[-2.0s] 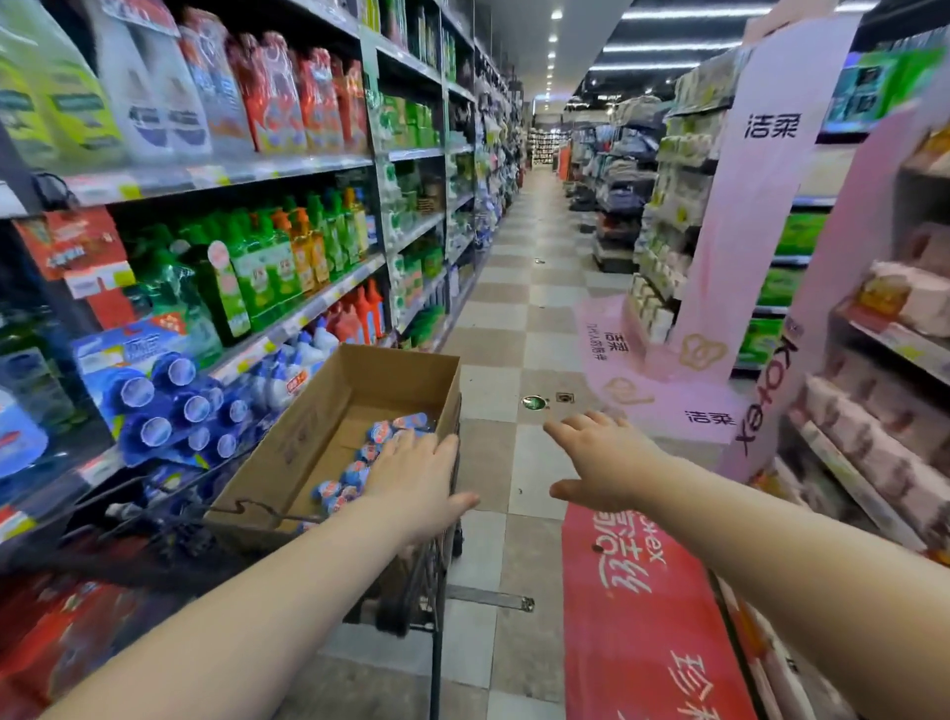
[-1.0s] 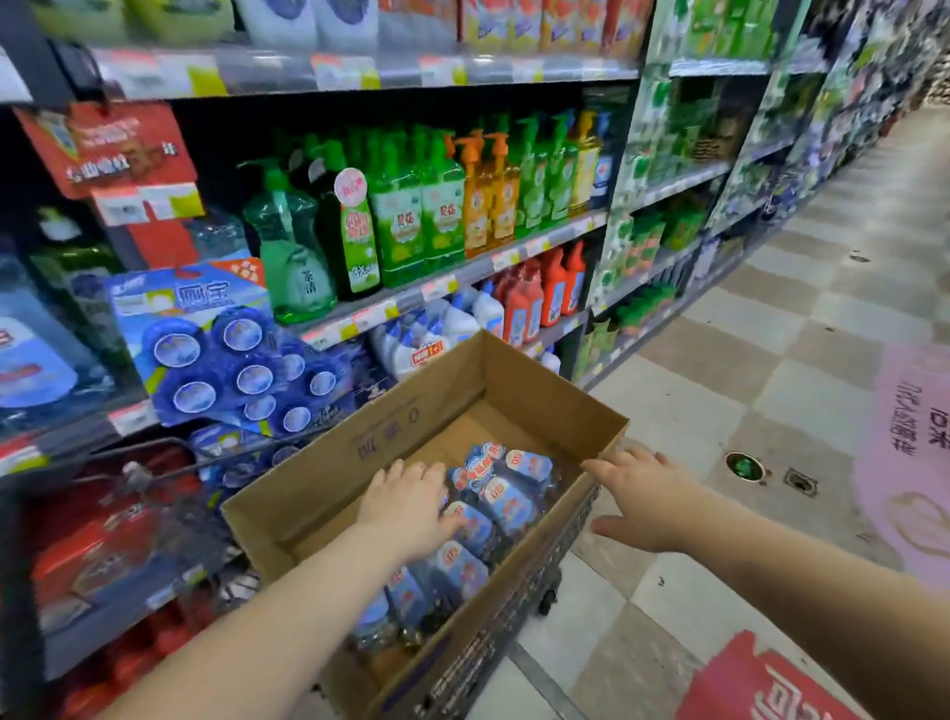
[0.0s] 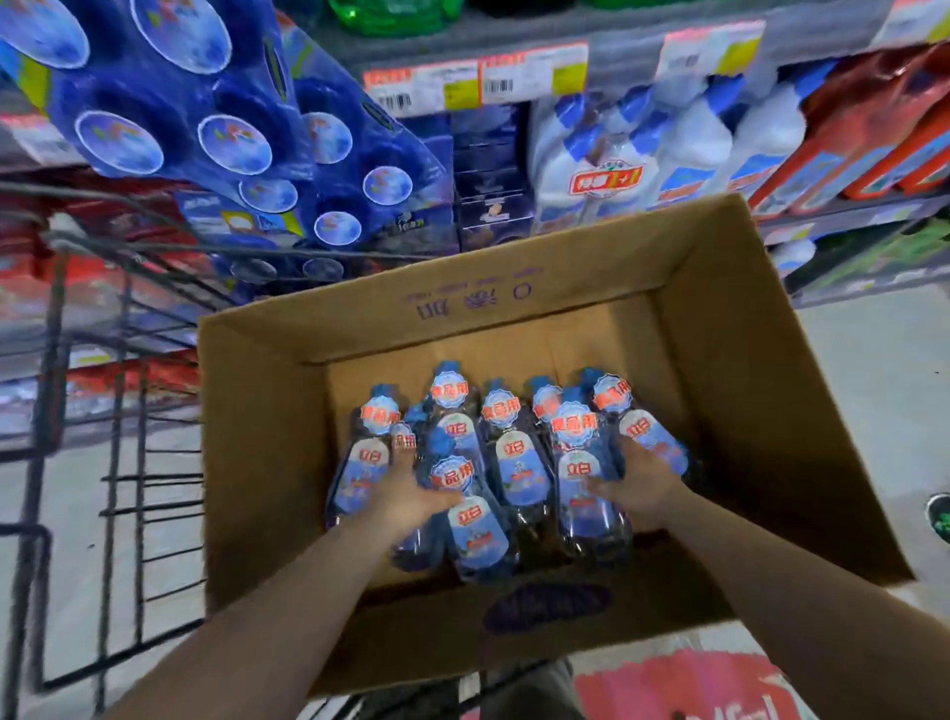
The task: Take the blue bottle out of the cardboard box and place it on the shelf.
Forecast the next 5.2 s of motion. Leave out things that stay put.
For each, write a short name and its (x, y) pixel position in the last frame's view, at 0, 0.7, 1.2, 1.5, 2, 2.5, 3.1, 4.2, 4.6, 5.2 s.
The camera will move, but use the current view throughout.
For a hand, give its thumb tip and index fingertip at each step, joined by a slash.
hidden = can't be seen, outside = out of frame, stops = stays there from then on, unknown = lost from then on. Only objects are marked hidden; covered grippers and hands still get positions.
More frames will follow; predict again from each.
blue dish soap bottle: (472, 515) (474, 514) (466, 505) (409, 459) outside hidden hidden hidden hidden hidden
blue dish soap bottle: (585, 482) (584, 484) (576, 472) (532, 412) (223, 368) hidden hidden hidden hidden hidden
left hand: (462, 496)/(429, 460) (484, 496)/(438, 455) (477, 492)/(435, 452) (412, 438)/(358, 406) outside unknown
right hand: (579, 482)/(613, 437) (562, 476)/(585, 451) (557, 467)/(572, 434) (511, 410)/(526, 375) (145, 388)/(171, 305) unknown

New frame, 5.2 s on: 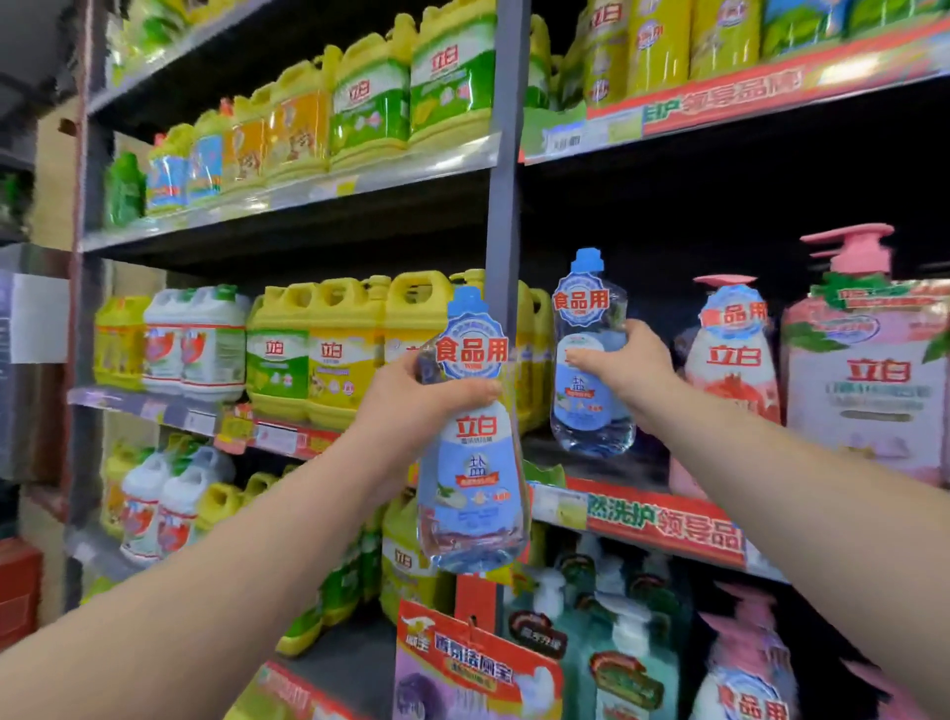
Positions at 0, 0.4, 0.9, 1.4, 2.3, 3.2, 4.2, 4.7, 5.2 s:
blue dish soap bottle: (472, 445) (466, 407) (448, 383) (487, 371) (595, 389) (620, 387) stops
blue dish soap bottle: (589, 361) (563, 384) (561, 379) (559, 379) (555, 379) (555, 379) (551, 370) stops
left hand: (499, 392)/(477, 368) (492, 361)/(480, 343) (479, 349)/(473, 330) (522, 337)/(515, 320) (557, 367)/(561, 319) (522, 373)/(531, 361) (524, 372)/(528, 363) stops
right hand: (565, 352)/(600, 331) (548, 373)/(571, 362) (558, 415)/(584, 383) (588, 316)/(590, 307) (592, 345)/(612, 328) (612, 353)/(639, 341) (555, 320)/(569, 294) (588, 290)/(606, 273) (640, 322)/(648, 313)

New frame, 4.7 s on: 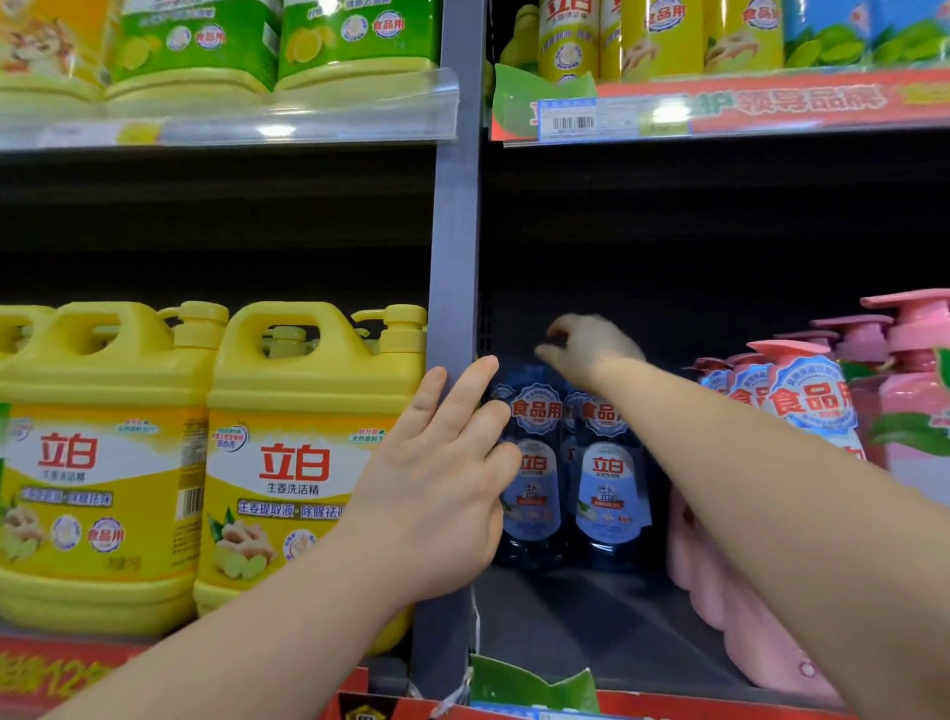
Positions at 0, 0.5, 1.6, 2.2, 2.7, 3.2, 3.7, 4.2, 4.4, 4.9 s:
left hand: (493, 487)/(487, 466) (491, 488)/(485, 470) (576, 504)/(563, 413) unknown
right hand: (534, 345)/(548, 325) (595, 389)/(596, 378) (656, 454)/(641, 377) unknown

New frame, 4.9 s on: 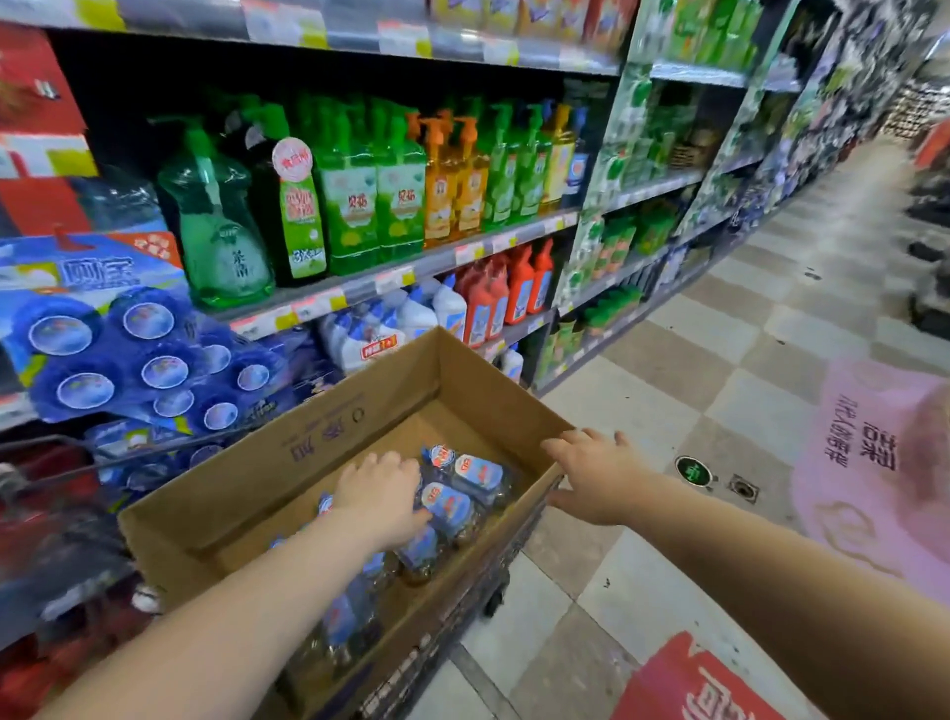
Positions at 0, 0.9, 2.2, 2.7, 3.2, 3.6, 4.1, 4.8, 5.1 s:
blue dish soap bottle: hidden (343, 581) (355, 603) (349, 559) (276, 513) (83, 652) hidden hidden hidden
blue dish soap bottle: (475, 474) (475, 474) (481, 486) (455, 463) (357, 399) (233, 432) hidden hidden hidden
left hand: (433, 506)/(412, 467) (352, 573)/(332, 585) (356, 579)/(346, 594) (363, 541)/(342, 544) (285, 484)/(257, 486) (87, 590)/(24, 609) unknown
right hand: (544, 486)/(539, 440) (468, 468)/(463, 454) (466, 486)/(474, 476) (442, 460)/(445, 454) (343, 397)/(342, 389) (209, 437)/(193, 432) unknown

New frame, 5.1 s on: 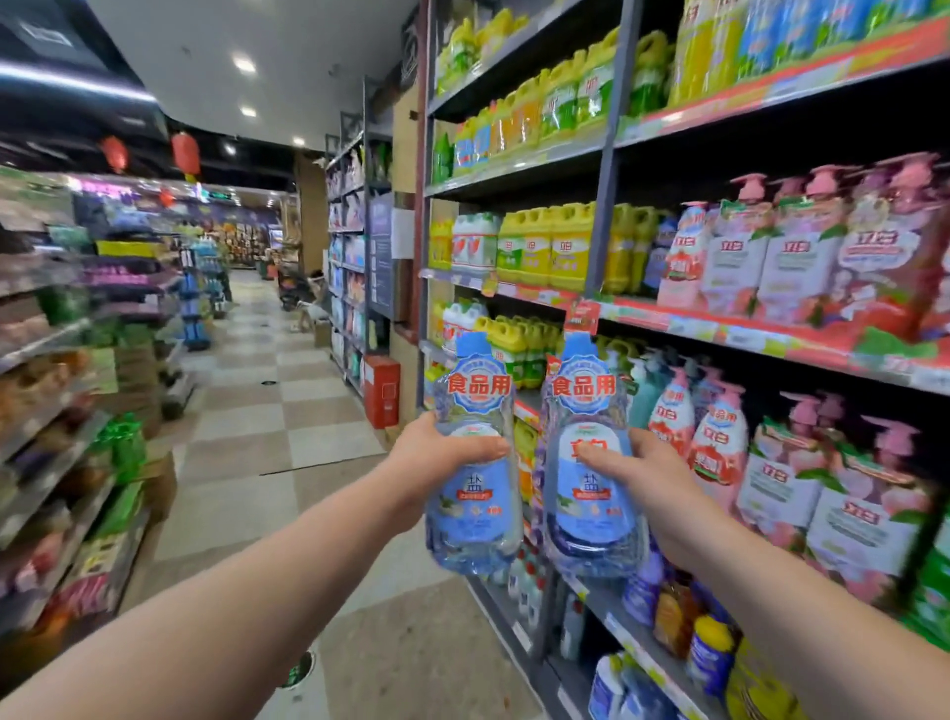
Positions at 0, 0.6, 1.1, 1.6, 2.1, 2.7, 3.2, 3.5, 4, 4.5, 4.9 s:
blue dish soap bottle: (473, 465) (459, 356) (500, 313) (538, 275) (545, 262) (546, 256) (560, 244) (584, 239) (591, 253) (594, 252) (610, 253)
blue dish soap bottle: (589, 468) (534, 374) (578, 302) (624, 247) (654, 263) (659, 263) (634, 258) stops
left hand: (513, 453)/(484, 426) (486, 348)/(482, 336) (529, 314)/(531, 308) (563, 277)/(566, 272) (573, 266)/(578, 261) (569, 259)/(587, 255) (596, 246)/(605, 239) (632, 239)/(633, 228) (617, 239)/(616, 204) (608, 237)/(606, 208) (607, 239)/(608, 210)
right hand: (574, 446)/(576, 440) (518, 356)/(528, 354) (567, 294)/(581, 292) (622, 241)/(642, 237) (648, 257)/(669, 256) (660, 242)/(693, 208) (631, 192)/(641, 197) (615, 227)/(622, 216) (618, 242)/(635, 229) (618, 243)/(635, 212) (635, 244)/(654, 210)

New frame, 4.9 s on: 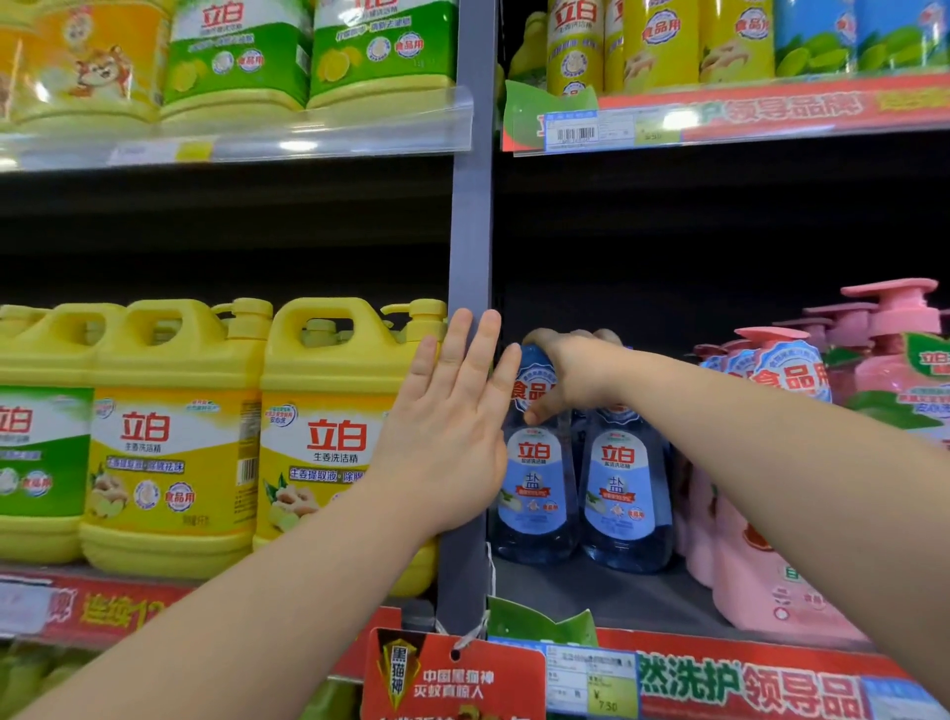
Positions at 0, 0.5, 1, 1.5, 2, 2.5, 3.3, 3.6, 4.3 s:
blue dish soap bottle: (623, 468) (623, 468) (625, 467) (628, 472) (628, 473) (629, 465) (693, 495) stops
left hand: (507, 415)/(513, 327) (504, 418)/(512, 326) (507, 415)/(513, 323) (506, 415)/(512, 326) (501, 419)/(506, 334) (503, 417)/(509, 331) (545, 463)/(512, 390) (585, 581)/(519, 507) unknown
right hand: (516, 416)/(521, 339) (557, 416)/(553, 326) (620, 435)/(596, 367) (524, 431)/(522, 323) (533, 435)/(523, 326) (601, 424)/(599, 371) (628, 455)/(602, 374) (722, 562)/(674, 443) unknown

